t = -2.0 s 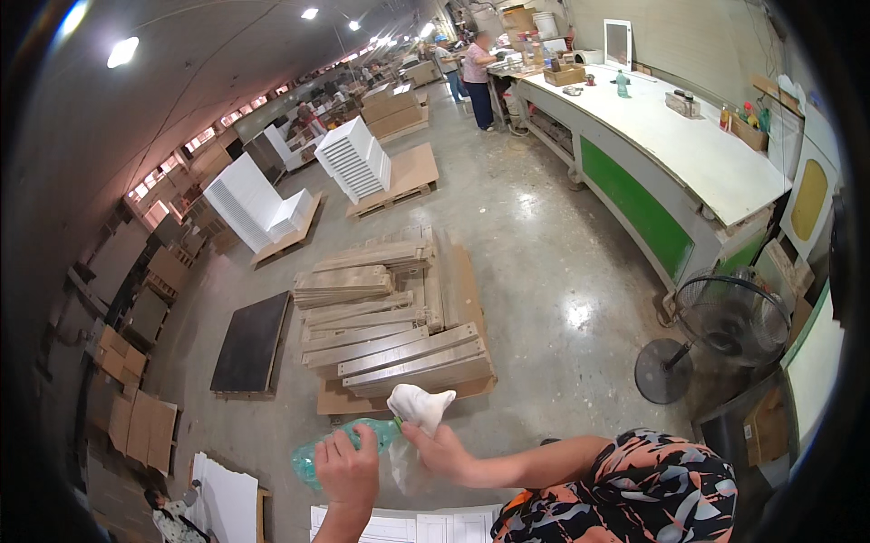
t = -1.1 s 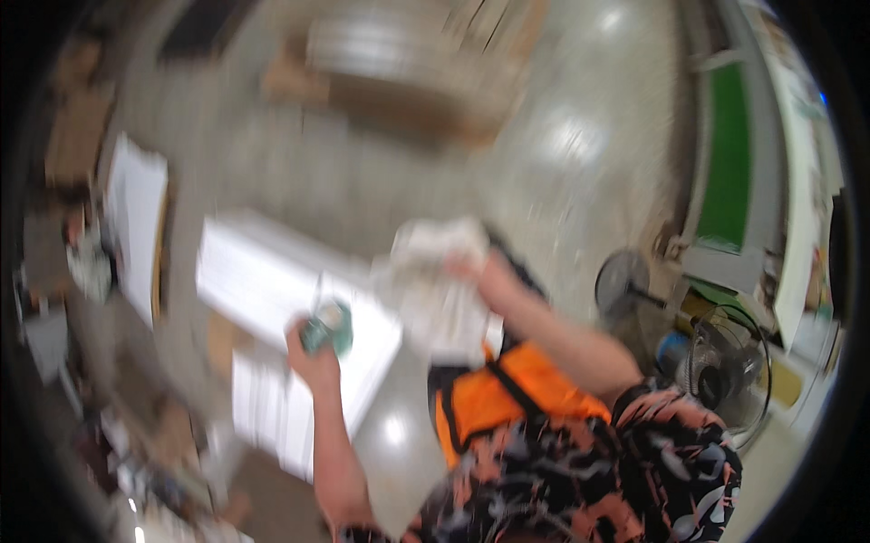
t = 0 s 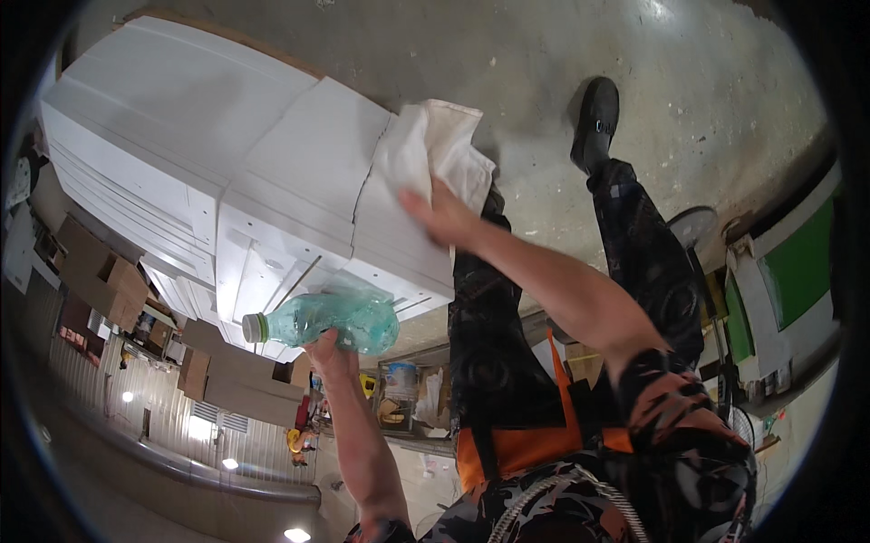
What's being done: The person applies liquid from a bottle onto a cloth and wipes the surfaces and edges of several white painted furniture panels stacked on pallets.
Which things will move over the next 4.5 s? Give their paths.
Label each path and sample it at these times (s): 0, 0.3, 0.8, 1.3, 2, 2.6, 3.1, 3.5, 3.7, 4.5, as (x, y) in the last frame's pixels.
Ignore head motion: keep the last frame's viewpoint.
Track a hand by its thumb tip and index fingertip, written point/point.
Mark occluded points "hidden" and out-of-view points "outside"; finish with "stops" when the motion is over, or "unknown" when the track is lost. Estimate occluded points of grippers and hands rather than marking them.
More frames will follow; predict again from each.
green plastic bottle: (326, 323) (327, 334) (333, 352) (343, 347) (331, 358) (308, 340) (304, 347) (308, 346) (306, 349) (375, 504)
white cloth rag: (435, 160) (327, 202) (306, 154) (390, 224) (390, 187) (376, 106) (391, 84) (352, 72) (409, 127) hidden
left hand: (328, 331)/(309, 302) (331, 337)/(314, 309) (327, 342)/(326, 327) (340, 337)/(341, 325) (325, 341)/(323, 337) (307, 328)/(292, 284) (307, 320)/(297, 309) (311, 313)/(290, 292) (309, 317)/(289, 296) (368, 512)/(328, 488)
right hand: (401, 203)/(410, 180) (325, 270)/(328, 214) (306, 215)/(324, 158) (389, 291)/(379, 258) (383, 219)/(385, 192) (363, 149)/(379, 152) (354, 121)/(378, 117) (322, 119)/(342, 108) (390, 142)/(414, 143) unknown

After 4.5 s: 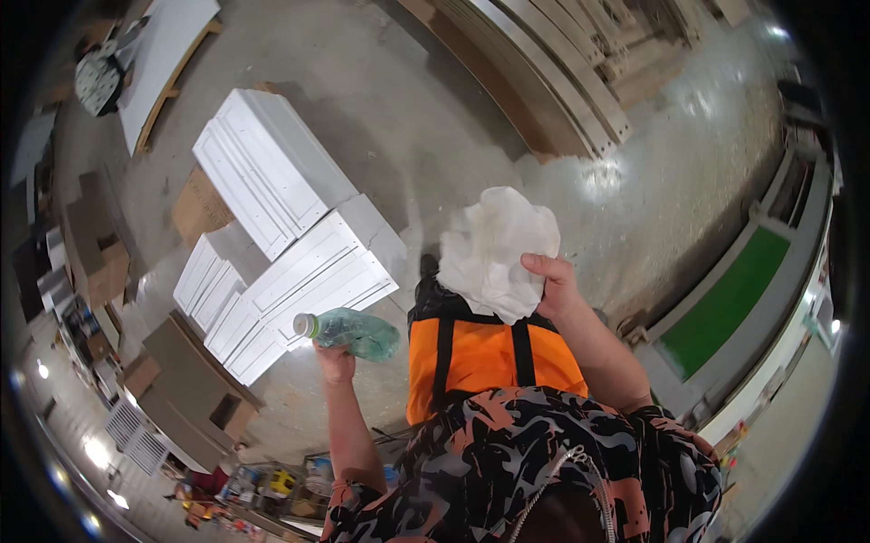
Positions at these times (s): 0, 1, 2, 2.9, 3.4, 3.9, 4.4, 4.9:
green plastic bottle: (352, 334) (217, 152) (191, 67) (270, 96) (280, 115) (287, 115) (278, 109) (270, 112)
white cloth rag: (498, 252) (168, 128) (226, 104) (335, 124) (327, 118) (320, 105) (317, 109) (311, 112)
left hand: (347, 338)/(334, 317) (215, 149)/(214, 138) (221, 89)/(235, 116) (345, 116)/(347, 130) (338, 103)/(333, 123) (331, 102)/(324, 117) (331, 106)/(324, 121) (328, 108)/(321, 123)
right hand: (526, 255)/(500, 224) (186, 117)/(168, 95) (191, 57)/(189, 82) (267, 93)/(267, 112) (261, 112)/(274, 124) (274, 117)/(285, 119) (277, 111)/(287, 114) (273, 112)/(280, 115)

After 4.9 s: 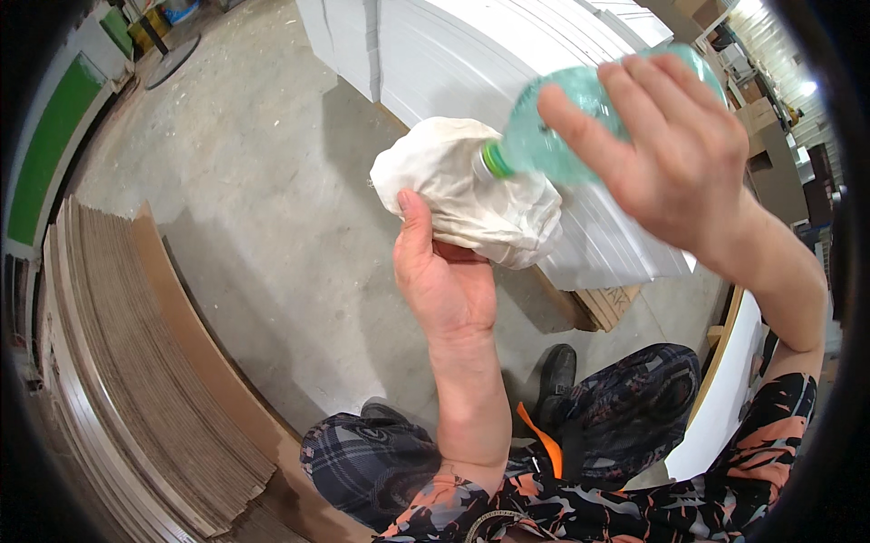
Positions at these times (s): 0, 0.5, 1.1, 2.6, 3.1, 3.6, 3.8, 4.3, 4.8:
green plastic bottle: (605, 119) (607, 158) (685, 129) (700, 144) (704, 145) (706, 147) (703, 139) (708, 135) (700, 152)
white cloth rag: (466, 190) (472, 192) (461, 152) (518, 138) (505, 116) (494, 123) (373, 66) (397, 66) (361, 140)
left hand: (400, 196)/(429, 159) (413, 204)/(440, 167) (444, 177)/(448, 143) (529, 132)/(498, 103) (534, 129)/(508, 92) (523, 132)/(508, 107) (427, 41)/(425, 54) (441, 69)/(441, 82) (291, 119)/(334, 104)
right hand: (595, 135)/(559, 100) (630, 166)/(592, 126) (688, 138)/(696, 104) (697, 149)/(696, 125) (709, 146)/(707, 124) (717, 144)/(711, 126) (713, 139)/(705, 123) (710, 137)/(708, 115) (691, 168)/(709, 125)

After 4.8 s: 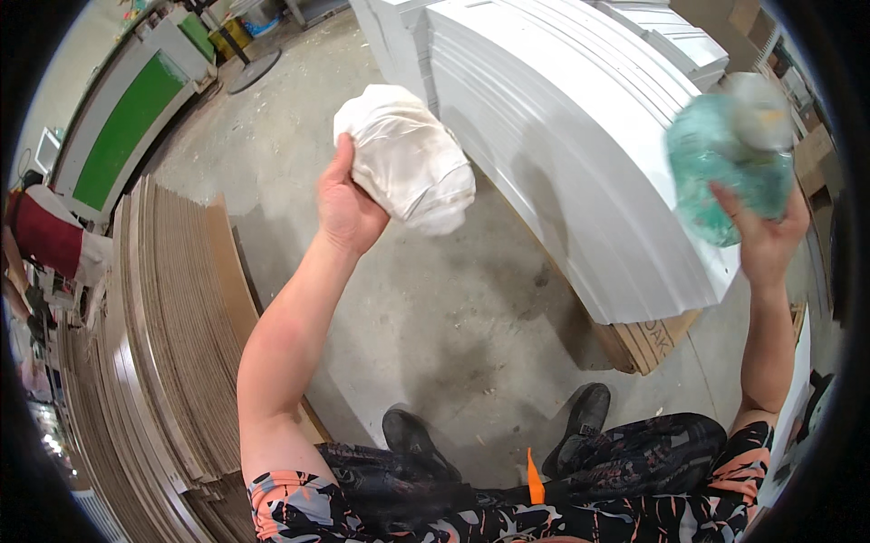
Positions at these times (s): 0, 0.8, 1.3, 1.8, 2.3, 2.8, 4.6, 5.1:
green plastic bottle: (730, 163) (663, 151) (640, 121) (617, 119) (685, 84) (697, 91) hidden hidden
white cloth rag: (406, 156) (541, 238) (544, 232) (517, 194) (532, 149) (488, 123) (559, 266) (634, 289)
left hand: (343, 134)/(385, 124) (484, 147)/(520, 155) (487, 149)/(521, 157) (446, 124)/(481, 123) (548, 182)/(539, 162) (519, 134)/(503, 117) (592, 297)/(591, 289) (641, 325)/(652, 294)
right hand: (723, 183)/(736, 130) (684, 144)/(681, 118) (653, 87)/(655, 75) (652, 115)/(637, 71) (676, 89)/(684, 71) (688, 95)/(691, 77) unknown

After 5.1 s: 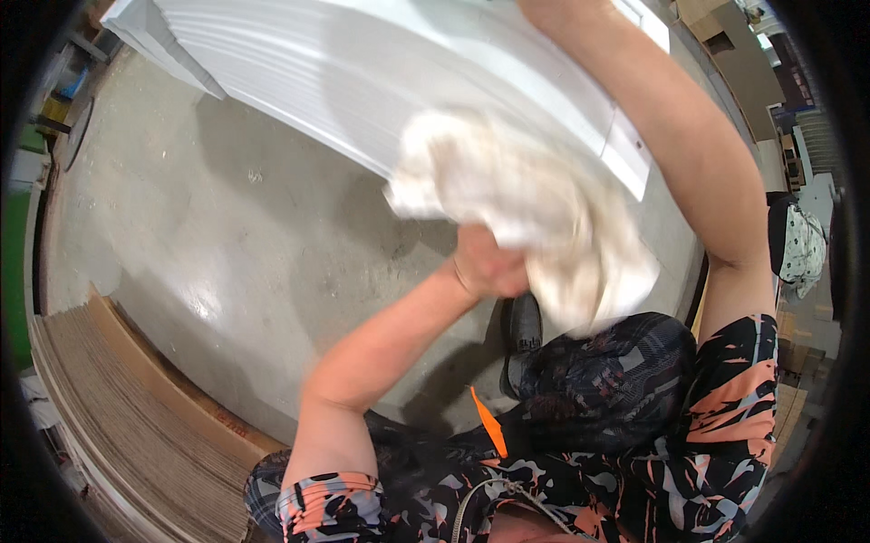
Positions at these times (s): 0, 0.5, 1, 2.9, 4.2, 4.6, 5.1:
green plastic bottle: hidden hidden hidden hidden (345, 397) (312, 418) (387, 415)
white cloth rag: (523, 210) (509, 239) (470, 232) (403, 194) hidden (395, 260) (461, 329)
left hand: (548, 252)/(552, 213) (522, 261)/(540, 232) (403, 153)/(415, 151) (424, 197)/(428, 215) (291, 440)/(309, 343) (349, 388)/(342, 355) (413, 398)/(407, 380)

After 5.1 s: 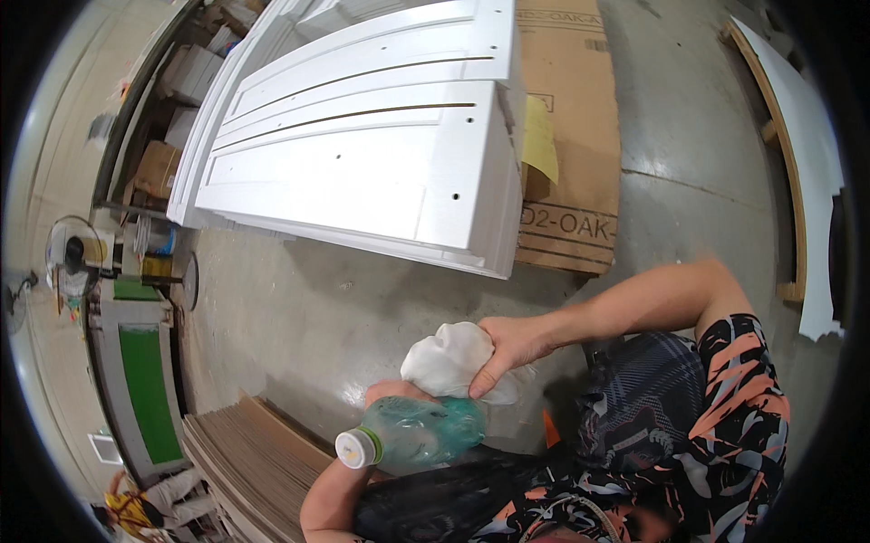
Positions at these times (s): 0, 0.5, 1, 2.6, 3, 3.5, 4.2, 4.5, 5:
green plastic bottle: (415, 433) (413, 382) (365, 368) (488, 264) (492, 264) (408, 247) (321, 224) (300, 225) (303, 232)
white cloth rag: (455, 361) (478, 338) (597, 307) (616, 311) (609, 316) (627, 307) (508, 215) (443, 120) (488, 169)
left hand: (438, 421)/(430, 407) (417, 380)/(423, 341) (360, 370)/(365, 344) (402, 248)/(384, 215) (392, 231)/(408, 234) (404, 246)/(384, 209) (325, 225)/(334, 193) (328, 217)/(322, 209) (339, 227)/(325, 219)
right hand: (478, 395)/(447, 371) (478, 348)/(466, 342) (599, 326)/(577, 305) (626, 343)/(623, 262) (619, 333)/(609, 266) (678, 314)/(625, 249) (473, 226)/(469, 213) (422, 193)/(460, 141) (471, 212)/(478, 190)

